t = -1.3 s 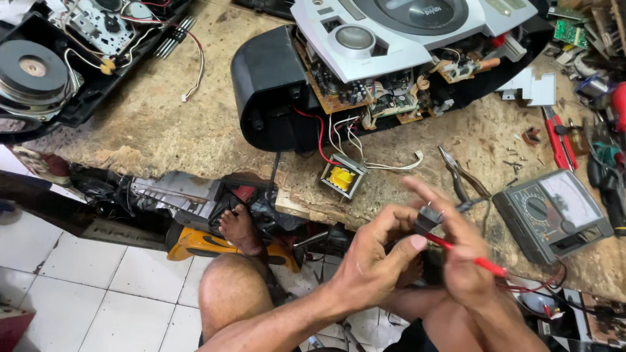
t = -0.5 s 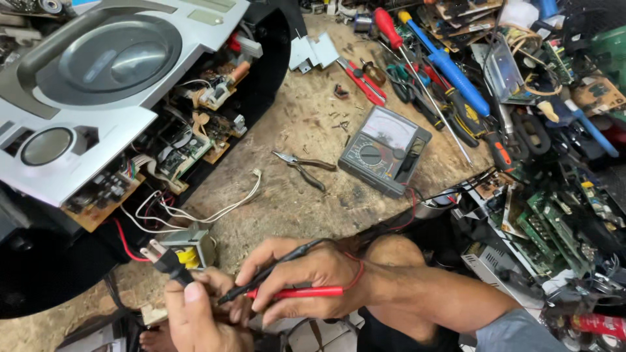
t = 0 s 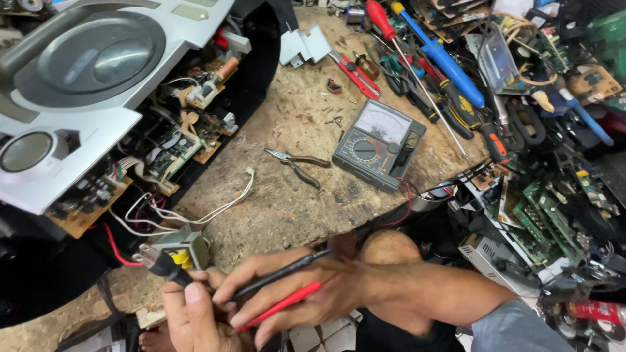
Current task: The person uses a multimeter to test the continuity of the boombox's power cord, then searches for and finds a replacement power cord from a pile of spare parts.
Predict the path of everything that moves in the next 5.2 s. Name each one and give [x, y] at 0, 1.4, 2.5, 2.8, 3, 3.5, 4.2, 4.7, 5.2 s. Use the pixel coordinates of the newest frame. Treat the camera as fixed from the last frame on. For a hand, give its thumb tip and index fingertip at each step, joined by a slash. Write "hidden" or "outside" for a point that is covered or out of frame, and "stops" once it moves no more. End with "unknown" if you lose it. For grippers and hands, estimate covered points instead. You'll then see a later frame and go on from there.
black power cord with plug: [162, 264] [253, 254] [239, 270] [235, 272] [236, 272] [244, 272] [245, 268] [263, 278] [253, 272]
red and black multimeter probes: [279, 291] [303, 236] [379, 136] [383, 124] [367, 131] [377, 120] [418, 125] [279, 289] [314, 264]
left hand: [193, 291]/[202, 281] [264, 269]/[254, 239] [243, 276]/[243, 249] [237, 278]/[240, 252] [239, 280]/[240, 253] [248, 279]/[248, 253] [247, 275]/[251, 250] [240, 255]/[261, 266] [267, 263]/[276, 263]
right hand: [262, 344]/[236, 323] [268, 263]/[255, 254] [358, 154]/[366, 144] [359, 144]/[375, 148] [358, 141]/[371, 158] [355, 143]/[375, 155] [377, 129]/[377, 137] [274, 332]/[223, 268] [299, 293]/[281, 258]

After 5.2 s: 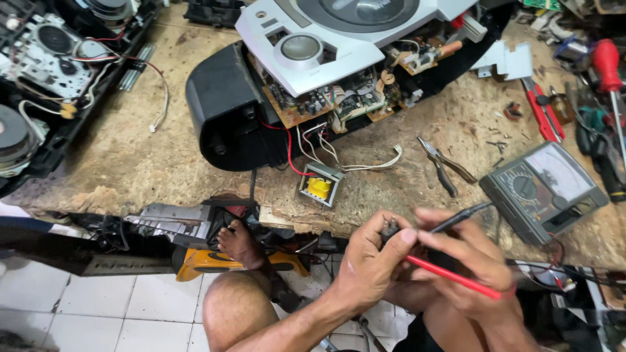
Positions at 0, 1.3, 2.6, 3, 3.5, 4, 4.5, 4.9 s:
black power cord with plug: [389, 233] [283, 183] [398, 218] [386, 226] [380, 227] [377, 231] [361, 235] [363, 235]
red and black multimeter probes: [452, 259] [469, 249] [463, 237] [464, 235] [471, 238] [467, 239] stops
left hand: [413, 232]/[411, 238] [326, 187]/[286, 174] [399, 226]/[409, 205] [389, 233]/[395, 211] [383, 233]/[386, 217] [378, 237]/[384, 222] [361, 242]/[369, 224] [363, 242]/[370, 225]
right hand: [421, 275]/[420, 236] [436, 255]/[430, 240] [437, 242]/[425, 226] [438, 241]/[430, 227] [440, 245]/[432, 230] [438, 249]/[433, 232] [445, 258]/[434, 233] [445, 258]/[434, 233]

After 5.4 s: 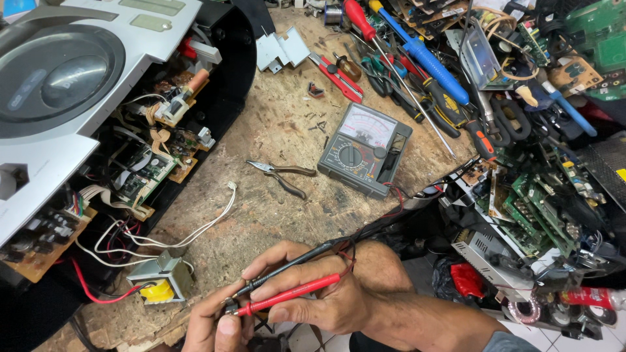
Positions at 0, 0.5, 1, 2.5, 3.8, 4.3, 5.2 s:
red and black multimeter probes: [290, 282] [281, 288] [297, 280] [288, 283] [288, 295] [289, 294] [307, 269]
left hand: [229, 318]/[237, 285] [225, 320]/[234, 288] [230, 319]/[246, 288] [228, 322]/[214, 292] [231, 320]/[218, 296] [232, 321]/[221, 297] [232, 301]/[219, 299]
right hand: [273, 317]/[257, 294] [262, 318]/[245, 302] [287, 307]/[272, 287] [268, 296]/[258, 258] [278, 329]/[255, 289] [277, 328]/[254, 291] [290, 293]/[277, 278]

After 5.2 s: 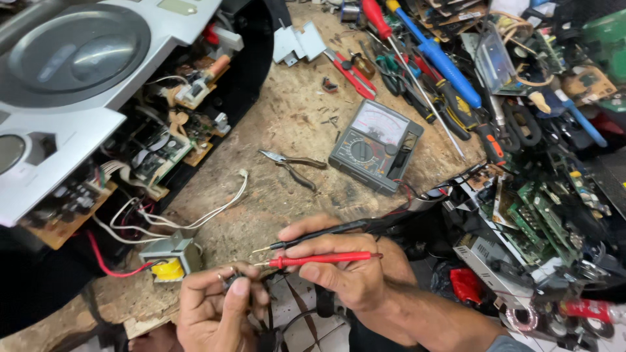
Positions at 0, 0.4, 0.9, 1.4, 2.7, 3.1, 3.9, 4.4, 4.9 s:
black power cord with plug: [233, 281] [242, 268] [251, 270] [243, 281] [237, 292] [240, 287] [243, 280] [234, 269] [250, 264]
red and black multimeter probes: [321, 249] [313, 258] [306, 261] [305, 267] [302, 278] [303, 281] [302, 272] [311, 259] [303, 265]
left hand: [243, 279]/[230, 276] [236, 279]/[237, 253] [252, 281]/[249, 255] [244, 295]/[242, 269] [234, 304]/[236, 280] [237, 297]/[239, 272] [239, 293]/[240, 267] [232, 279]/[237, 248] [248, 279]/[251, 252]
right hand: [304, 271]/[290, 256] [302, 281]/[288, 266] [287, 281]/[277, 267] [287, 291]/[273, 274] [289, 309]/[270, 282] [284, 304]/[273, 280] [283, 294]/[271, 274] [292, 277]/[278, 264] [283, 281]/[273, 264]

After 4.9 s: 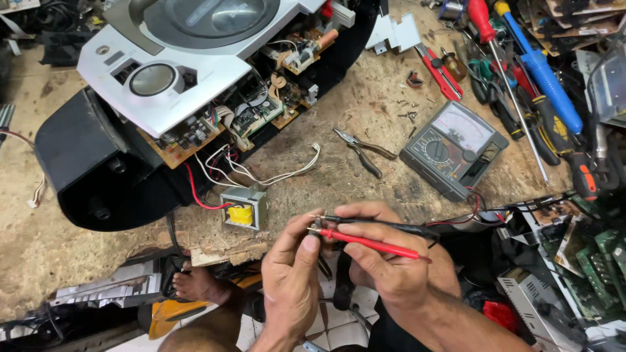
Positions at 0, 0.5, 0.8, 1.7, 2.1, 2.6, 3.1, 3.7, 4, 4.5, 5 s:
black power cord with plug: [316, 227] [308, 244] [303, 245] [301, 243] [294, 242] [292, 249] [302, 264] [302, 272] [302, 271] [303, 268] [317, 253]
red and black multimeter probes: [372, 238] [380, 232] [383, 236] [380, 235] [383, 227] [372, 237] [381, 244] [382, 248] [383, 246] [384, 244] [374, 239]
left hand: [313, 239]/[317, 217] [307, 258]/[308, 233] [301, 261]/[302, 235] [300, 257]/[300, 231] [288, 247]/[297, 228] [283, 246]/[287, 247] [295, 254]/[302, 258] [297, 263]/[298, 268] [295, 262]/[300, 266] [297, 256]/[305, 265] [306, 246]/[317, 243]
right hand: [350, 248]/[342, 230] [361, 244]/[352, 232] [364, 248]/[354, 234] [362, 245]/[351, 232] [365, 239]/[351, 225] [355, 250]/[343, 237] [364, 260]/[352, 245] [366, 265]/[355, 253] [368, 264]/[356, 251] [371, 260]/[357, 247] [362, 253]/[350, 240]

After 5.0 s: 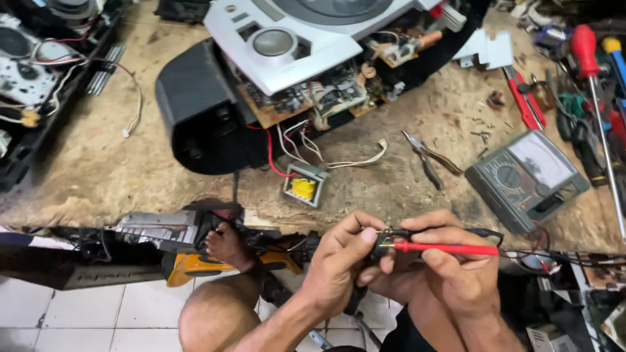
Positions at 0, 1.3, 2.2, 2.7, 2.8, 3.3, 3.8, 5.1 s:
black power cord with plug: [381, 242] [278, 166] [266, 185] [286, 183] [295, 178] [281, 191] hidden hidden
red and black multimeter probes: [445, 243] [345, 166] [336, 183] [335, 190] [336, 186] [343, 194] [340, 201] [364, 169]
small yellow-core transformer: [305, 186] [310, 175] [306, 189] [313, 188] [315, 186] [307, 191] [303, 193] [308, 173]
opened silver and black boombox: [315, 57] [315, 57] [312, 65] [321, 70] stops
left hand: [374, 232]/[381, 234] [309, 164]/[304, 162] [296, 180]/[294, 185] [315, 179]/[309, 179] [319, 179]/[315, 180] [322, 199]/[309, 171] [312, 209]/[302, 172] [314, 187]/[301, 160]
right hand: [430, 254]/[417, 239] [319, 192]/[313, 146] [315, 203]/[310, 160] [316, 201]/[310, 167] [315, 198]/[313, 164] [317, 209]/[313, 166] [315, 212]/[309, 169] [330, 182]/[335, 146]

